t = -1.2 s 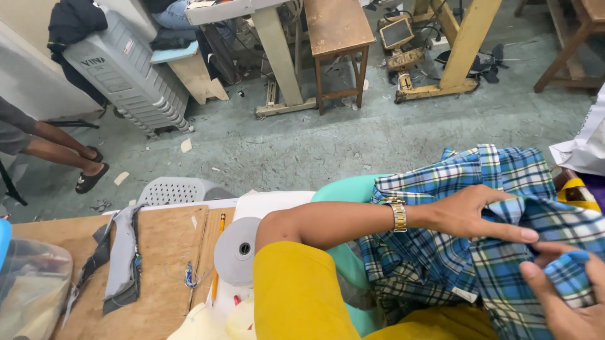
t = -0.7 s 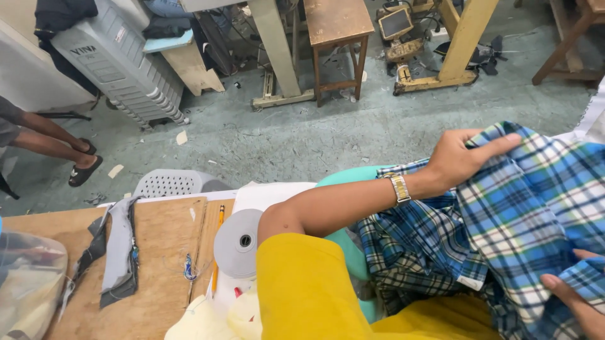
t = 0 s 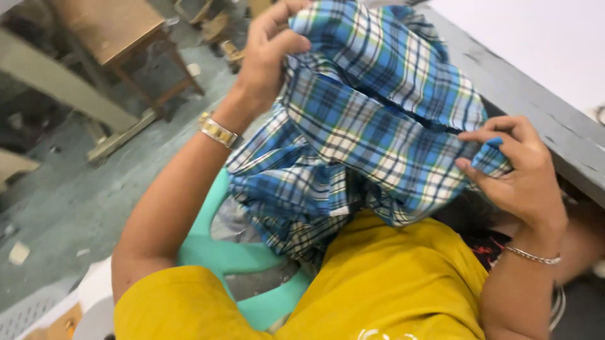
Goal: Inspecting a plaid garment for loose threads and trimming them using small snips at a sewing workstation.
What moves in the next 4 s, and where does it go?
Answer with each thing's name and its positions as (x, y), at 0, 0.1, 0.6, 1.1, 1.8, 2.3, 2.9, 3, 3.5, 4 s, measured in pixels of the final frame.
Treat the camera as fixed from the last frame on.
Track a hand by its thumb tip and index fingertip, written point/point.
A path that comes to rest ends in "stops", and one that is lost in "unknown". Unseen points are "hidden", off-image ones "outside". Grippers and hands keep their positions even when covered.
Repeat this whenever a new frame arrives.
blue plaid garment: (378, 113) (391, 108) (472, 133) (459, 143) (426, 113) (419, 136) (467, 93) (476, 76) (440, 44) (426, 110)
left hand: (310, 44)/(316, 19) (336, 22)/(330, 6) (505, 37)/(516, 32) (473, 58)/(418, 66) (514, 208)/(542, 184) (452, 198)/(482, 198) (400, 54)/(407, 66) outside outside outside
right hand: (459, 163)/(463, 137) (475, 159)/(490, 136) (552, 185)/(557, 181) (503, 196)/(512, 190) (530, 172)/(527, 183) (558, 175)/(551, 192) outside outside outside (597, 126)/(597, 113)

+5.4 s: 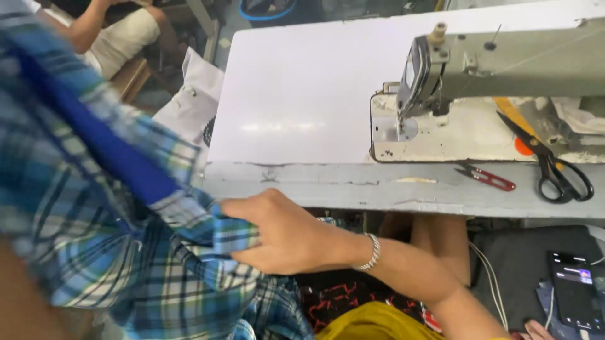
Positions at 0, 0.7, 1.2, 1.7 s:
blue plaid garment: (118, 194) (275, 174) (285, 188) (186, 272)
left hand: (57, 16)/(37, 23) (382, 109)/(385, 117) (364, 98)/(370, 108) (59, 281)/(55, 278)
right hand: (230, 250)/(218, 241) (375, 291)/(370, 289) (370, 252)/(381, 257) (337, 310)/(334, 307)

